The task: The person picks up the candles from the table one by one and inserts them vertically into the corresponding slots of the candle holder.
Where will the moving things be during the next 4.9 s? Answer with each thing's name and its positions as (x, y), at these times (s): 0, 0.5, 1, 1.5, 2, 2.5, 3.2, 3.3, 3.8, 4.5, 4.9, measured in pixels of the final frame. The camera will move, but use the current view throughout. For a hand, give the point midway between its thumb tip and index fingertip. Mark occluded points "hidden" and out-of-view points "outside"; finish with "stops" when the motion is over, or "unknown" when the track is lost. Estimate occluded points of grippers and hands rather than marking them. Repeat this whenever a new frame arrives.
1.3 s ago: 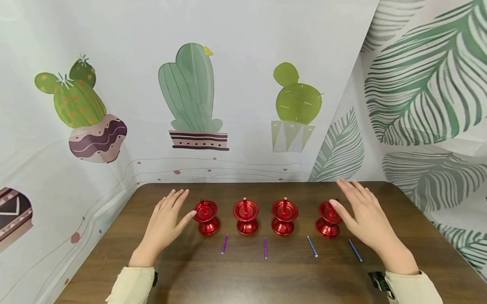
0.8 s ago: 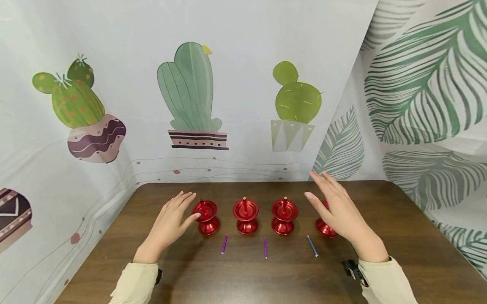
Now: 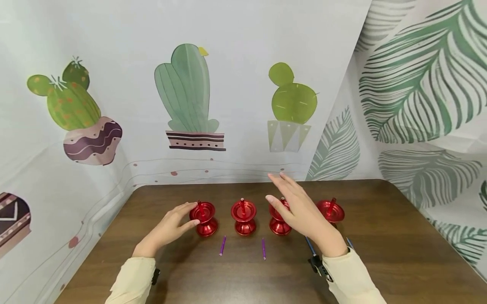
purple candle: (223, 246) (223, 246) (223, 246) (223, 246) hidden hidden hidden hidden hidden (211, 234) (207, 221)
right hand: (269, 188) (247, 195) (217, 217) (211, 227) (213, 234) (218, 240) (219, 247) (218, 246) (220, 243) (217, 239) (213, 226)

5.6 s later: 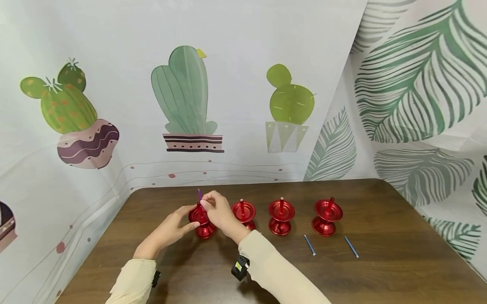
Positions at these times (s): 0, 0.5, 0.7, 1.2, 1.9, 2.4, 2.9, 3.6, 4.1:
left hand: (198, 216) (198, 216) (198, 217) (198, 216) (198, 217) (198, 216) (198, 217) (195, 215) (216, 211)
right hand: (201, 202) (197, 197) (197, 198) (198, 202) (195, 199) (196, 200) (198, 201) (203, 208) (225, 206)

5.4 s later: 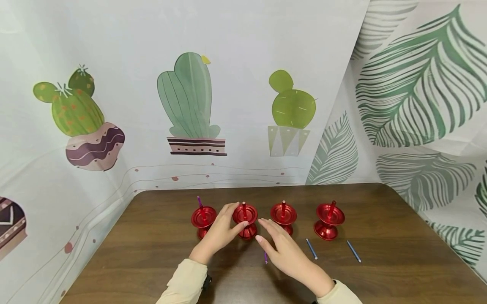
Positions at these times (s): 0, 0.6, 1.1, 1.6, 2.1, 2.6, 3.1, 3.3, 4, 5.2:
purple candle: (266, 256) (266, 256) (266, 256) (266, 256) (263, 256) (260, 256) (256, 246) (254, 239) (251, 211) (243, 194)
right hand: (258, 230) (258, 236) (261, 240) (261, 250) (261, 253) (265, 254) (262, 249) (260, 243) (253, 215) (244, 197)

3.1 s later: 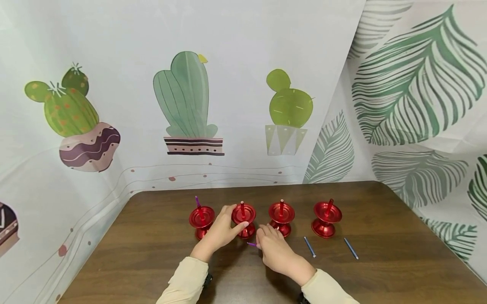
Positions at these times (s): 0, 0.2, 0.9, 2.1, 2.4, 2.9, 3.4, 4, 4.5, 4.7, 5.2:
purple candle: (255, 245) (253, 239) (250, 210) (241, 193) stops
left hand: (243, 216) (243, 216) (242, 216) (243, 215) (243, 216) (243, 216) (242, 216) (241, 214) (249, 217) (263, 214) (279, 209)
right hand: (261, 248) (258, 243) (251, 215) (242, 196) (242, 197) (242, 197) (241, 198) (245, 208) (270, 211) (285, 210) (301, 222)

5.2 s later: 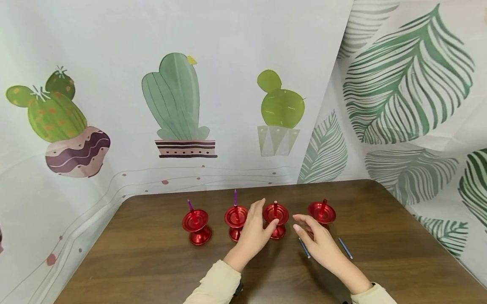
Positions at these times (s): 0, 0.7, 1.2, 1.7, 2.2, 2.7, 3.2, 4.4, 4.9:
blue candle: (304, 248) (304, 248) (304, 248) (302, 247) (300, 252) (297, 244) (296, 223) (280, 193) (276, 194)
right hand: (295, 224) (296, 235) (298, 243) (302, 251) (306, 255) (305, 247) (300, 227) (281, 195) (276, 195)

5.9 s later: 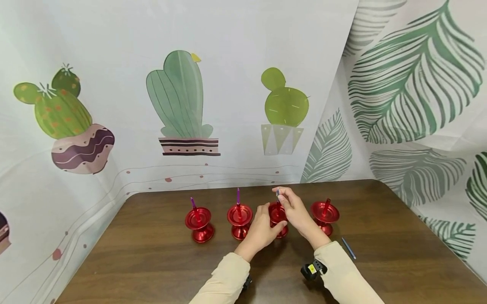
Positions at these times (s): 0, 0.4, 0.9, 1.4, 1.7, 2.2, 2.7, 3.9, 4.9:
left hand: (278, 214) (278, 214) (278, 213) (279, 213) (280, 214) (292, 214) (311, 212) (323, 210) (325, 212)
right hand: (278, 198) (276, 196) (279, 198) (283, 205) (285, 209) (298, 209) (319, 204) (343, 213) (342, 238)

